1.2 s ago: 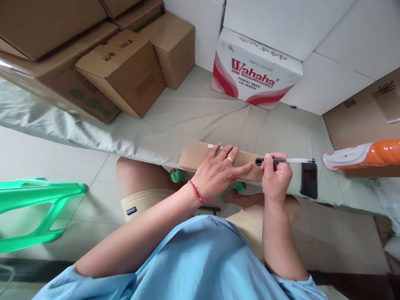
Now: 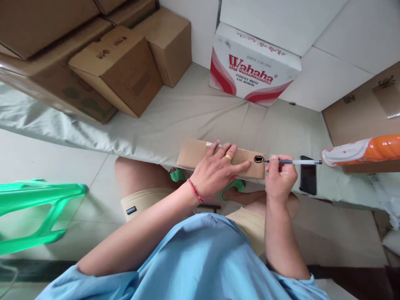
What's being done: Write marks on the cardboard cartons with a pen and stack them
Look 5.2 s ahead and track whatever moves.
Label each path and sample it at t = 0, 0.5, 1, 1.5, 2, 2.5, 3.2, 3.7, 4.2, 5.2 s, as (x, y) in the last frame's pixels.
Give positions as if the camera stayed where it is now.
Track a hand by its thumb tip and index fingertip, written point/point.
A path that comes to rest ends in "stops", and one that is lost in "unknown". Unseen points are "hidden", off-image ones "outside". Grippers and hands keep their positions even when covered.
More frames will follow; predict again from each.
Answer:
black and clear pen: (294, 162) (309, 165) (275, 162) stops
black smartphone: (308, 177) (308, 177) (309, 168) (308, 173) (276, 189) (265, 177) (309, 174) (305, 176) stops
plain taped cardboard carton: (221, 160) (221, 160) (220, 159) (221, 159) (220, 159) (220, 158) (221, 158) (245, 144) (297, 125) (334, 124)
left hand: (235, 174)/(250, 162) (235, 174)/(246, 161) (234, 173)/(244, 161) (236, 175)/(245, 161) (234, 173)/(245, 161) (235, 172)/(245, 159) (235, 173)/(245, 161) (236, 157)/(227, 121) (224, 164)/(216, 154) (143, 119)/(137, 115)
right hand: (274, 154)/(272, 161) (291, 155)/(288, 155) (296, 172)/(318, 169) (298, 177)/(314, 179) (262, 201)/(282, 187) (246, 192)/(275, 178) (294, 176)/(314, 178) (278, 187)/(282, 164) (294, 154)/(319, 132) (291, 145)/(293, 136)

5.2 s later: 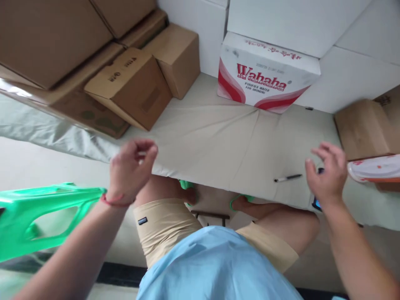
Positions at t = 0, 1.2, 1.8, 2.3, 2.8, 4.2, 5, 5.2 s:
flat cardboard carton with round logo and printed text: (130, 88) (197, 178) (242, 215) (280, 190) (237, 210) (254, 207) (234, 204) (218, 207)
left hand: (151, 138)/(146, 132) (167, 161)/(158, 152) (214, 230)/(204, 168) (215, 277)/(227, 197) (214, 204)/(211, 173) (218, 229)/(217, 184) (208, 224)/(206, 186) (193, 210)/(202, 195)
right hand: (309, 159)/(312, 149) (311, 209)/(309, 208) (261, 232)/(264, 207) (301, 215)/(295, 201) (272, 225)/(258, 199) (295, 213)/(282, 195) (273, 231)/(282, 214) (267, 252)/(267, 236)

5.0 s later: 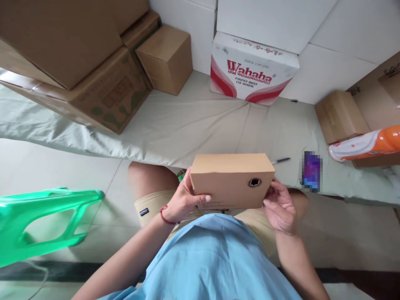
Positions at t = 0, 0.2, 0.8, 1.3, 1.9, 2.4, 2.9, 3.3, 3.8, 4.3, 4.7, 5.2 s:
black and clear pen: (281, 161) (281, 161) (278, 161) (282, 130) (243, 129) (240, 130) (243, 129) (240, 130) (248, 128) (245, 129) stops
flat cardboard carton with round logo and printed text: (231, 181) (218, 187) (218, 162) (215, 155) stops
left hand: (210, 197)/(205, 169) (195, 190)/(202, 180) (200, 162)/(195, 157) (219, 161)/(220, 151) (229, 162)/(231, 149) stops
right hand: (266, 200)/(273, 185) (261, 213)/(260, 198) (285, 161)/(281, 162) (262, 132)/(265, 133) (233, 132)/(232, 137) (229, 132)/(229, 136) (231, 132)/(229, 135) (229, 132)/(228, 135) (236, 130)/(234, 133) (235, 130)/(233, 133) (236, 131)/(235, 134) (235, 133)/(235, 138)

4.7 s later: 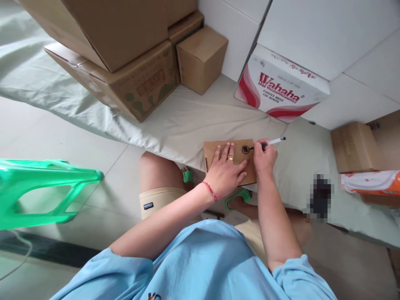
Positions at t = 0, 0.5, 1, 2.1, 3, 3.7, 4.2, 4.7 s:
black and clear pen: (267, 143) (265, 144) (263, 143) (299, 170) (290, 177) stops
black smartphone: (321, 197) (321, 197) (321, 197) (321, 197) (319, 191) (318, 195) (321, 208) (269, 163)
flat cardboard carton with round logo and printed text: (230, 163) (229, 162) (230, 162) (232, 163) (248, 164) (245, 163) stops
left hand: (245, 172)/(248, 159) (245, 172)/(247, 160) (245, 172)/(247, 160) (237, 166)/(238, 163) (218, 184)/(226, 181) (247, 173)/(249, 166) stops
right hand: (257, 143)/(254, 146) (256, 144)/(254, 149) (251, 143)/(248, 146) (289, 161)/(284, 160) (307, 197)/(328, 202) (308, 201)/(323, 206) (315, 211)/(321, 208) (256, 178)/(277, 163)

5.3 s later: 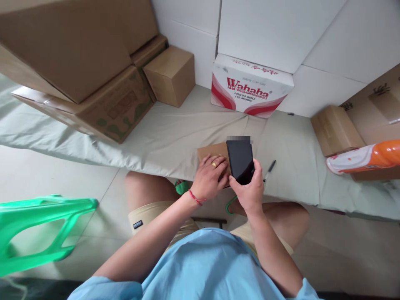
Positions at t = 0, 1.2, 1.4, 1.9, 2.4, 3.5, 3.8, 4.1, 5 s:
left hand: (226, 173)/(230, 166) (222, 154)/(221, 142) stops

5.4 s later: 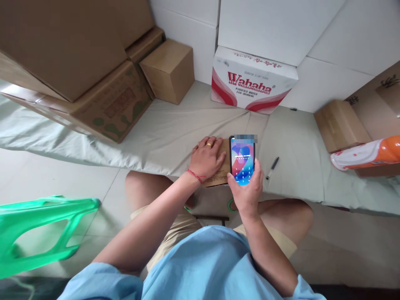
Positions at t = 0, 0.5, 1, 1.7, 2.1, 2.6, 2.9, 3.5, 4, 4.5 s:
black smartphone: (242, 160) (242, 159) (242, 159) (242, 160) (242, 160) (241, 160) (241, 160) (300, 174) (307, 176) (306, 177)
flat cardboard carton with round logo and printed text: (223, 163) (223, 162) (223, 162) (223, 163) (223, 162) (223, 163) (223, 162) (228, 161) (228, 163) (238, 181)
right hand: (230, 173)/(254, 158) (231, 173)/(255, 158) (230, 173)/(254, 159) (230, 173)/(254, 159) (231, 172)/(254, 159) (231, 173)/(254, 158) (231, 173)/(254, 159) (288, 182)/(310, 175) (299, 181)/(311, 178) (249, 198)/(248, 193)

